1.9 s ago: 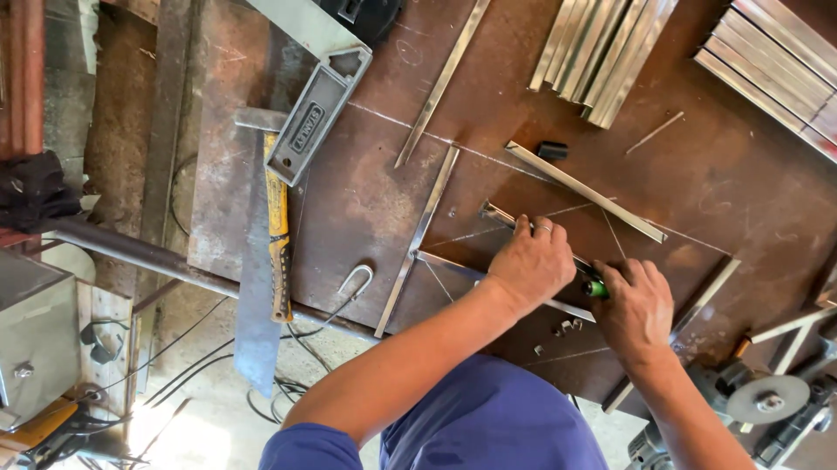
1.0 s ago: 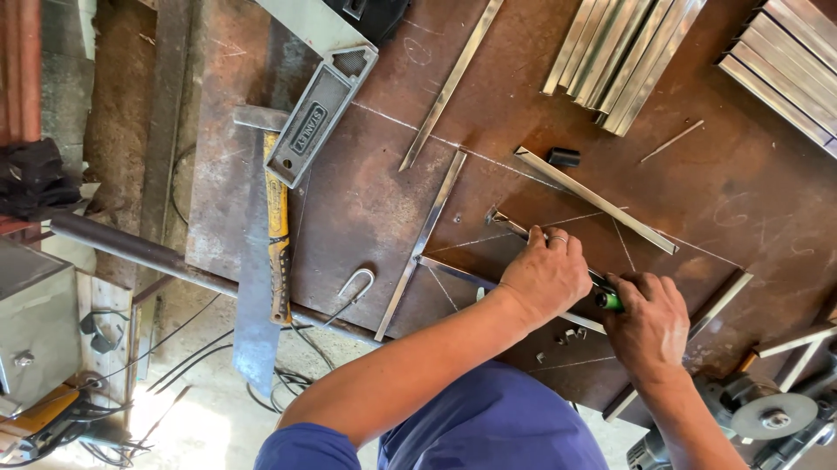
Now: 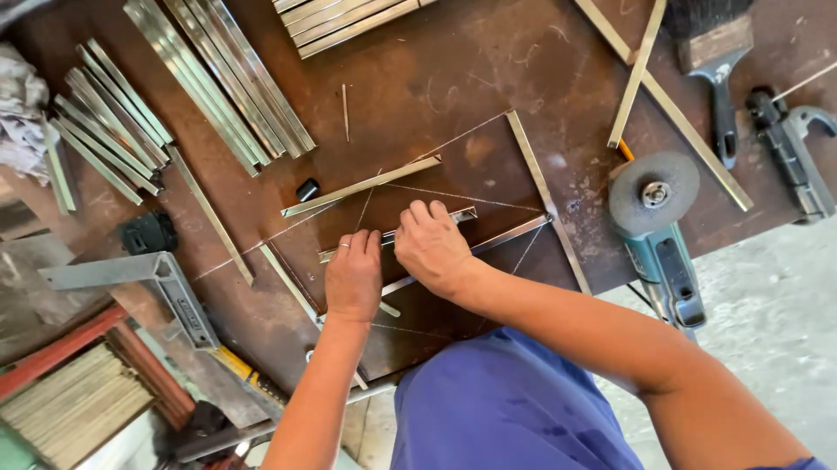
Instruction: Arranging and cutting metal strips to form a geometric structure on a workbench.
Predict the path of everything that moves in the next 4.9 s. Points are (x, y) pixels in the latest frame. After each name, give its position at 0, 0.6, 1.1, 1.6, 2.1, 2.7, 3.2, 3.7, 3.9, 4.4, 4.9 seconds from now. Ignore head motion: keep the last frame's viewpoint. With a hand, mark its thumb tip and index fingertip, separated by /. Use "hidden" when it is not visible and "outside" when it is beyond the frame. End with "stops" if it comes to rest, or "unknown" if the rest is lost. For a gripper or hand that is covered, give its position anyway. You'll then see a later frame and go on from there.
green marker pen: hidden hidden (395, 257) (395, 259) (528, 207) (512, 212) (516, 202) (337, 190) (340, 194) (338, 201) (328, 186)
mitred metal template strip: (398, 238) (394, 240) (392, 243) (389, 243) (394, 236) (394, 236) (391, 235) (417, 219) (410, 213) (424, 202) (430, 197)
short steel strip: (398, 234) (394, 236) (392, 239) (389, 241) (393, 233) (394, 232) (390, 232) (418, 215) (412, 210) (426, 198) (433, 193)
left hand: (374, 242)/(376, 230) (373, 243)/(375, 234) (370, 246)/(372, 236) (367, 247)/(370, 238) (368, 241)/(372, 236) (370, 240)/(372, 237) (370, 239)/(371, 239) (388, 193)/(383, 180) (389, 192)/(377, 180) (420, 194)/(408, 185) (436, 201)/(436, 193)
right hand: (405, 234)/(407, 229) (402, 236)/(407, 230) (402, 239)/(405, 233) (403, 239)/(401, 232) (501, 201)/(505, 200) (488, 214)/(494, 205) (485, 202)/(492, 192) (334, 217)/(348, 210) (341, 215)/(350, 210) (340, 222)/(344, 215) (327, 209)/(323, 190)

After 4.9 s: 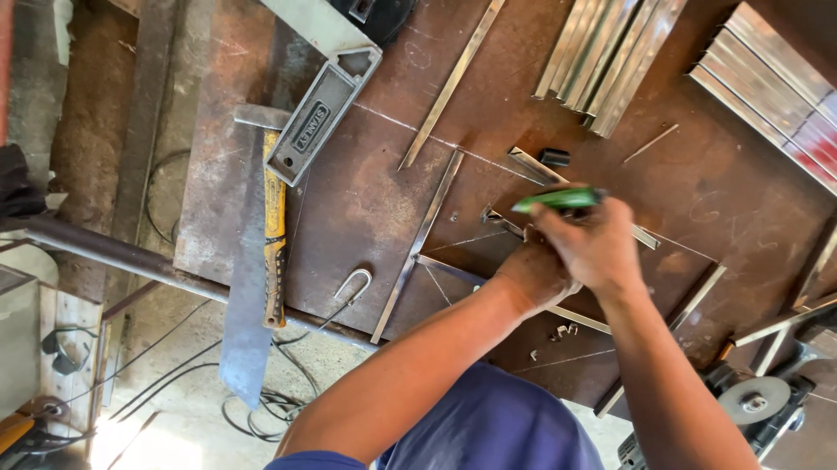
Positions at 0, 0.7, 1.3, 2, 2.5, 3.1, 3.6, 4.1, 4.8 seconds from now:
green marker pen: (560, 200) (607, 84) (581, 282) (573, 307) (566, 306) (571, 311) (571, 310) (568, 302) (696, 345)
mitred metal template strip: (549, 251) (533, 303) (518, 329) (539, 273) (533, 274) (527, 273) (526, 273) (529, 268) (534, 266)
short steel strip: (549, 248) (565, 238) stops
short steel strip: (641, 63) (631, 57) (542, 223) (544, 270) (539, 275) (527, 272) (527, 273) (531, 269) (538, 268)
left hand: (555, 259)/(555, 251) (518, 296)/(522, 278) (506, 320)/(509, 309) (533, 268)/(531, 262) (531, 273)/(526, 264) (533, 276)/(527, 267) (529, 275)/(521, 266) (526, 269)/(522, 261) (518, 252)/(516, 258)
right hand: (535, 213)/(543, 194) (596, 101)/(608, 110) (586, 292)/(605, 281) (569, 321)/(584, 288) (572, 313)/(582, 292) (575, 319)/(581, 294) (579, 317)/(580, 291) (566, 311)/(577, 287) (668, 328)/(680, 340)

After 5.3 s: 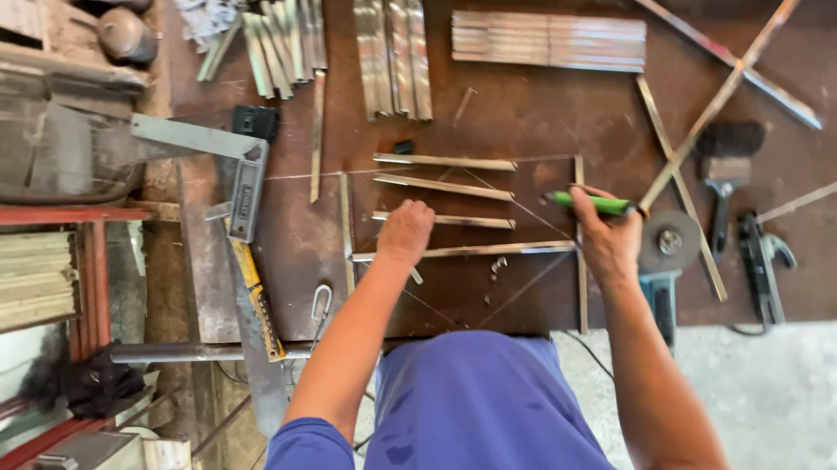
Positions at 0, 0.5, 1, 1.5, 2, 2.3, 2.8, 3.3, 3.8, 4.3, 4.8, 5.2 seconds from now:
green marker pen: (592, 204) (557, 226) (512, 217) (511, 216) (547, 231) (544, 230) (544, 208) (401, 173) (384, 175) (394, 172) (521, 129) (446, 81)
mitred metal template strip: (443, 221) (442, 216) (440, 217) (439, 217) (442, 216) (440, 217) (440, 213) (452, 209) (453, 206) (453, 209) (456, 193) (443, 211)
short steel strip: (443, 218) (442, 213) (440, 214) (439, 214) (442, 214) (440, 214) (440, 212) (452, 207) (454, 204) (454, 207) (457, 189) (443, 182)
left hand: (422, 216)/(425, 222) (419, 212)/(422, 216) (418, 213)/(421, 217) (422, 214)/(419, 216) (420, 213)/(421, 216) (417, 214)/(421, 217) (420, 211)/(422, 217) (441, 207)/(447, 218) (456, 203)/(465, 213) (453, 208)/(458, 214) (440, 190)/(443, 191) (423, 208)/(427, 205)
right hand: (568, 195)/(572, 191) (538, 223)/(545, 212) (506, 231)/(504, 206) (504, 228)/(502, 204) (530, 234)/(537, 220) (527, 232)/(534, 219) (526, 213)/(531, 200) (391, 181)/(403, 178) (376, 190)/(385, 185) (386, 185)/(393, 179) (504, 120)/(510, 112) (446, 98)/(454, 93)

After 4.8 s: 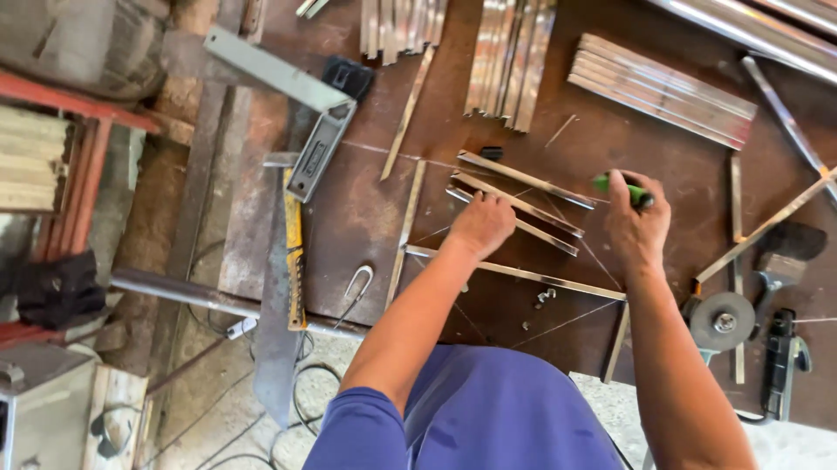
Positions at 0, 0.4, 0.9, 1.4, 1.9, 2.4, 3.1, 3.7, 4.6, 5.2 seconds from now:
green marker pen: (624, 191) (532, 109) (559, 122) (542, 256) (555, 274) (552, 276) (508, 257) (538, 263) (585, 273) (586, 230)
mitred metal template strip: (513, 222) (510, 241) (498, 255) (507, 282) (498, 249) (494, 248) (496, 243) (491, 241) (483, 242) (490, 245)
short steel strip: (536, 63) (527, 65) (549, 70) (489, 230) (498, 244) (491, 244) (503, 242) (501, 241) stops
left hand: (498, 214)/(500, 216) (490, 232)/(494, 229) (479, 247)/(484, 242) (491, 275)/(494, 270) (491, 244)/(490, 243) (491, 245)/(489, 246) (471, 234)/(471, 238) (466, 237)/(467, 233) (465, 238)/(468, 236) (471, 239)/(475, 245)
right hand: (611, 177)/(617, 171) (528, 126)/(535, 123) (544, 136)/(556, 133) (548, 270)/(546, 247) (558, 282)/(550, 255) (556, 285)/(548, 259) (521, 251)/(521, 251) (521, 246)/(522, 246) (572, 267)/(575, 265) (564, 230)/(571, 220)

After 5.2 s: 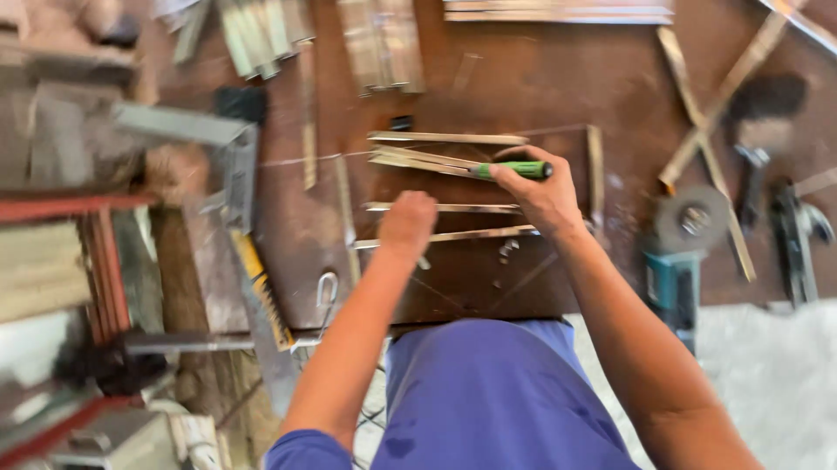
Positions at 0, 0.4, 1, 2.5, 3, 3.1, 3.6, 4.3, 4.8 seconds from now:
green marker pen: (513, 170) (401, 161) (396, 169) (529, 157) (530, 225) (532, 225) (529, 224) (532, 223) (529, 184)
mitred metal template strip: (443, 209) (458, 203) (479, 200) (453, 265) (469, 221) (472, 213) (481, 209) stops
short steel strip: (443, 206) (462, 200) (483, 198) (461, 179) stops
short steel strip: (409, 34) (409, 34) (409, 34) (465, 97) (454, 202) (466, 205) stops
left hand: (422, 209)/(428, 214) (457, 197)/(464, 204) (481, 202)/(485, 206) (436, 262)/(437, 253) (462, 224)/(461, 221) (464, 214)/(464, 211) (468, 207)/(469, 208) (469, 205)/(471, 206) (463, 207)/(466, 209)
right hand: (488, 177)/(495, 164) (391, 177)/(404, 176) (388, 186)/(399, 180) (528, 174)/(535, 156) (523, 242)/(520, 213) (541, 237)/(525, 212) (532, 235)/(524, 210) (537, 234)/(528, 210) (521, 195)/(525, 188)

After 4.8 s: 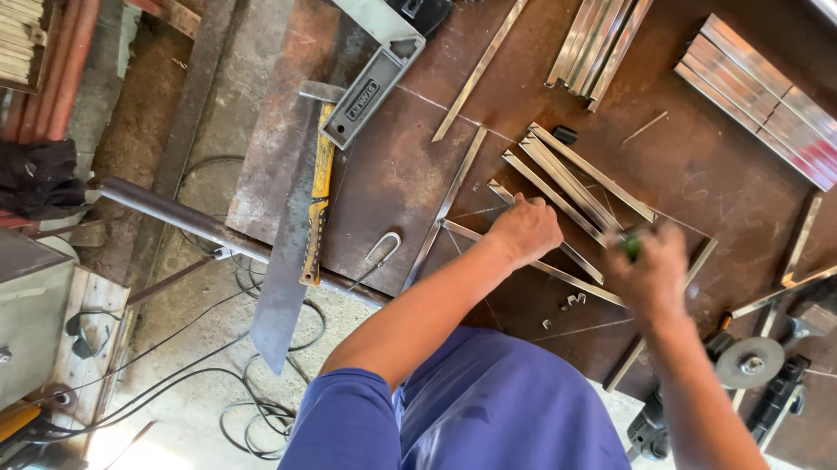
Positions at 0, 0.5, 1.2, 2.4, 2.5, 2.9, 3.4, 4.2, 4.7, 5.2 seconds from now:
green marker pen: (628, 245) (533, 166) (619, 177) (630, 305) (631, 305) (677, 290) (610, 51) (577, 246) (579, 256) (575, 256)
mitred metal template strip: (548, 234) (546, 236) (548, 235) (539, 227) (538, 227) (546, 218) (547, 244) (540, 260) (543, 218) (536, 225)
short steel strip: (549, 231) (547, 233) (550, 232) (540, 227) (541, 225) (548, 216) (553, 194) stops
short steel strip: (621, 47) (621, 47) (621, 47) (621, 47) (621, 47) (621, 47) (636, 1) (541, 205) (548, 212) (537, 220)
left hand: (535, 225)/(534, 227) (554, 228)/(548, 236) (536, 236)/(534, 240) (523, 209)/(523, 214) (524, 209)/(524, 214) (531, 206)/(529, 209) (528, 232)/(533, 224) (523, 248)/(524, 241) (539, 207)/(538, 209) (528, 220)/(527, 220)
right hand: (612, 250)/(621, 247) (516, 162)/(532, 170) (600, 178)/(617, 172) (624, 301)/(630, 295) (626, 302)/(630, 295) (689, 275)/(676, 277) (598, 64)/(607, 70) (579, 255)/(580, 245) stops

